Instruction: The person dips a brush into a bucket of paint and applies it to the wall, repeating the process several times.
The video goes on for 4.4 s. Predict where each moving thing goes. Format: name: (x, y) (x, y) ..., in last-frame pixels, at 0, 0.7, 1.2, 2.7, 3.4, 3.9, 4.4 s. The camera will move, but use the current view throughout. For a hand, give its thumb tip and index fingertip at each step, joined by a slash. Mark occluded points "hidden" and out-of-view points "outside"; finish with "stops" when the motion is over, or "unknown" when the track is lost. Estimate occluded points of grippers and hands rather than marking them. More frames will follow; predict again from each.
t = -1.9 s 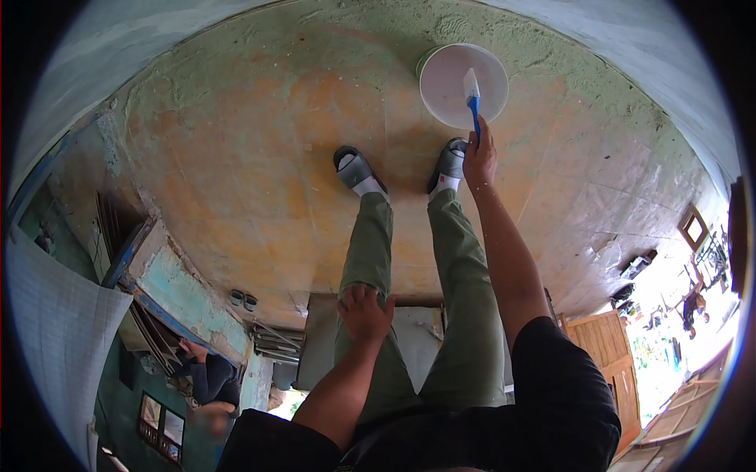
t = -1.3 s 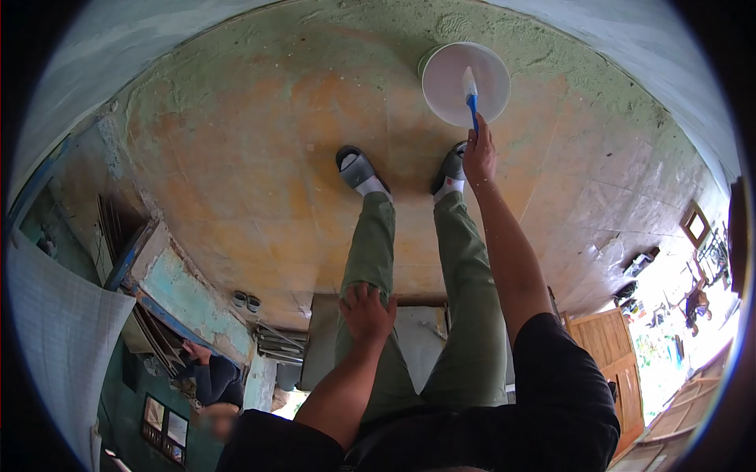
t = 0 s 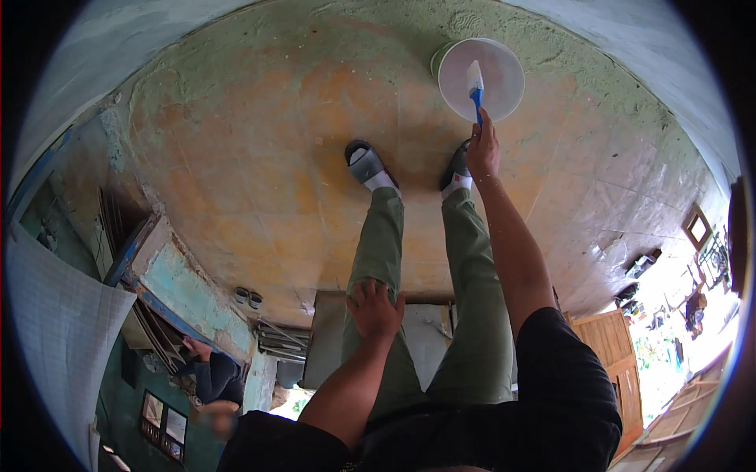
blue-handled paintbrush: (476, 93) (473, 94) (472, 97) (484, 99) (485, 103) (489, 105) (474, 100)
right hand: (476, 126)/(481, 108) (473, 128)/(476, 109) (470, 130)/(475, 112) (491, 118)/(493, 128) (493, 118)/(495, 127) (500, 129)/(491, 132) (457, 134)/(461, 120)

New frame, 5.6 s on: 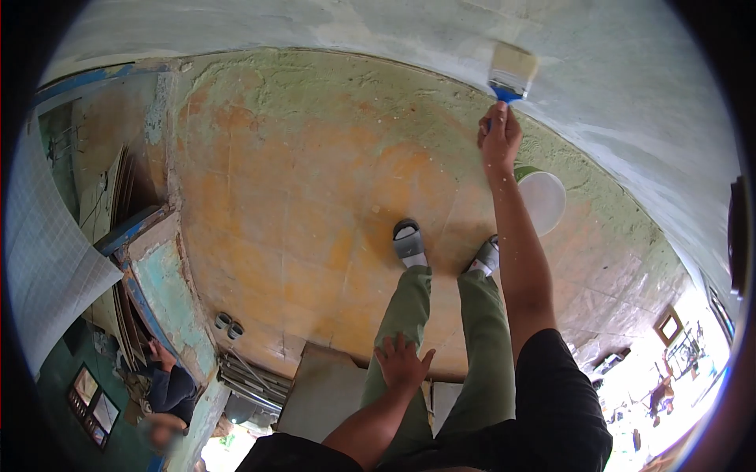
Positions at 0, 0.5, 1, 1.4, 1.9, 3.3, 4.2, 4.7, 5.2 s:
blue-handled paintbrush: (507, 93) (468, 101) (524, 74) (476, 102) (540, 85) (523, 94) (487, 122) (522, 97) (570, 126)
right hand: (501, 102)/(489, 119) (465, 101)/(457, 117) (514, 80)/(491, 96) (473, 105)/(467, 121) (527, 92)/(507, 105) (527, 109)/(512, 109) (483, 128)/(488, 137) (517, 104)/(512, 114) (565, 139)/(551, 137)

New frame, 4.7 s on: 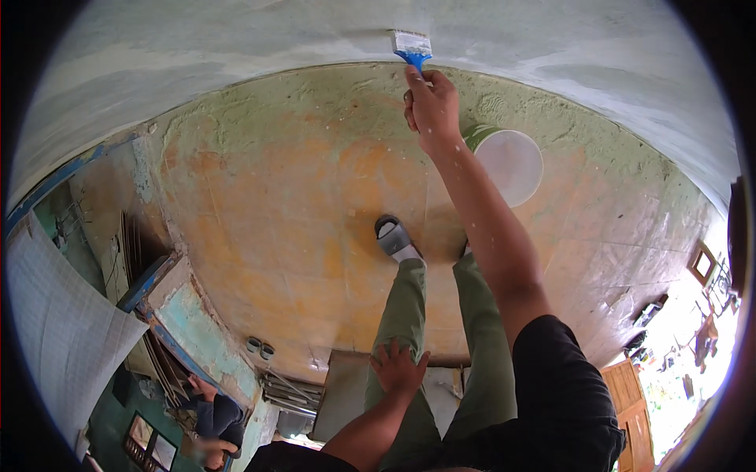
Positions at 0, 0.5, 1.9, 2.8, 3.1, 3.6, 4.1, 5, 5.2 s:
blue-handled paintbrush: (413, 58) (434, 71) (435, 44) hidden (535, 44) (488, 78) (437, 13) outside outside
right hand: (409, 69)/(410, 82) (427, 93)/(418, 96) (434, 70)/(416, 76) (724, 173)/(691, 135) (516, 69)/(518, 65) (481, 106)/(474, 108) (440, 52)/(409, 72) (272, 30)/(285, 53) (325, 36)/(341, 48)

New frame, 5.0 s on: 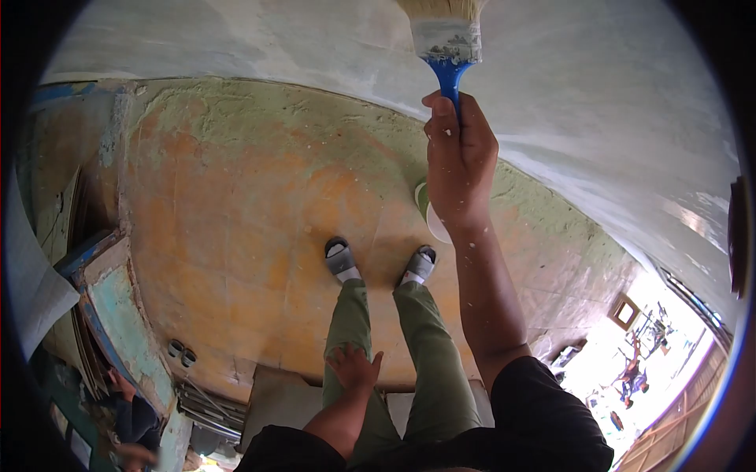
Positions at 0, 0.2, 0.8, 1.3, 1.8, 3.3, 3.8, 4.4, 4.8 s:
blue-handled paintbrush: (449, 68) (431, 73) (380, 72) outside (411, 116) (457, 220) (438, 205) (458, 223) (451, 234)
right hand: (441, 101)/(427, 108) (419, 97)/(422, 107) (394, 79)/(376, 98) (477, 45)/(417, 74) (413, 124)/(401, 139) (460, 233)/(461, 230) (440, 213)/(440, 212) (457, 243)/(460, 235) (446, 252)/(453, 243)

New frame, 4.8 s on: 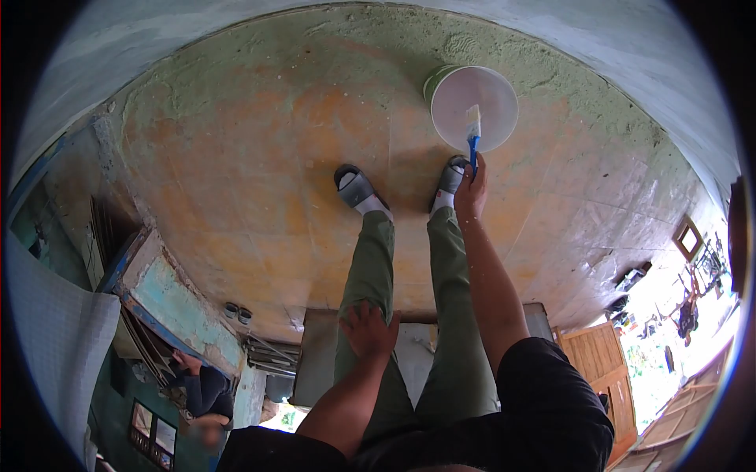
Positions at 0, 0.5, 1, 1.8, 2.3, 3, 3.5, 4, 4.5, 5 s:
blue-handled paintbrush: (474, 140) (480, 138) (478, 136) (484, 136) (503, 130) hidden (545, 39) hidden (628, 63) hidden
left hand: (396, 315)/(374, 309) (396, 316)/(373, 312) (400, 316)/(376, 312) (413, 317)/(388, 310) (430, 320)/(400, 310) (435, 319)/(404, 308) (436, 318)/(406, 306) (338, 311)/(332, 308) (328, 343)/(327, 339) (323, 340)/(323, 336)
right hand: (470, 167)/(478, 154) (473, 166)/(482, 151) (472, 164)/(480, 149) (479, 164)/(488, 149) (504, 157)/(494, 151) (713, 151)/(693, 111) (550, 68)/(529, 67) unknown

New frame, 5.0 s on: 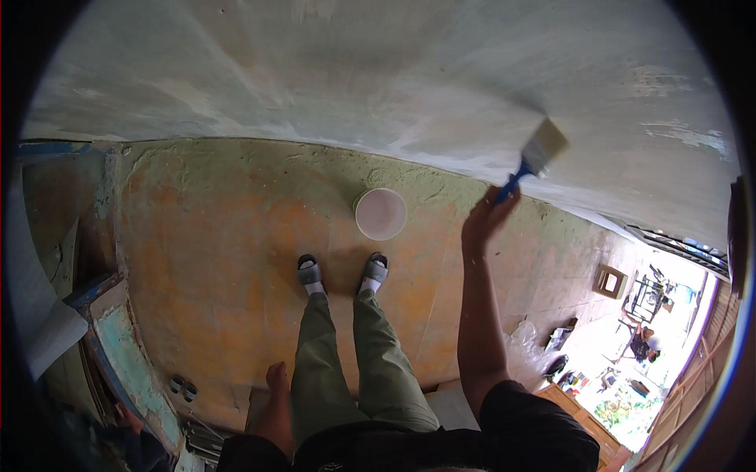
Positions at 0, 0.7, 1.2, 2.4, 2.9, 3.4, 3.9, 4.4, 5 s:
blue-handled paintbrush: (527, 168) (478, 155) (451, 162) (620, 169) hidden hidden (683, 186) hidden (720, 248)
left hand: (282, 362)/(281, 363) (282, 357)/(283, 358) (291, 354)/(289, 352) (284, 385)/(279, 381) (298, 404)/(287, 393) (297, 380)/(288, 370) (266, 333)/(260, 325) (224, 282)/(222, 279) (209, 264)/(208, 262)
right hand: (492, 187)/(505, 180) (479, 177)/(463, 178) (445, 182)/(444, 187) (617, 187)/(604, 210) (731, 245)/(719, 256) unknown

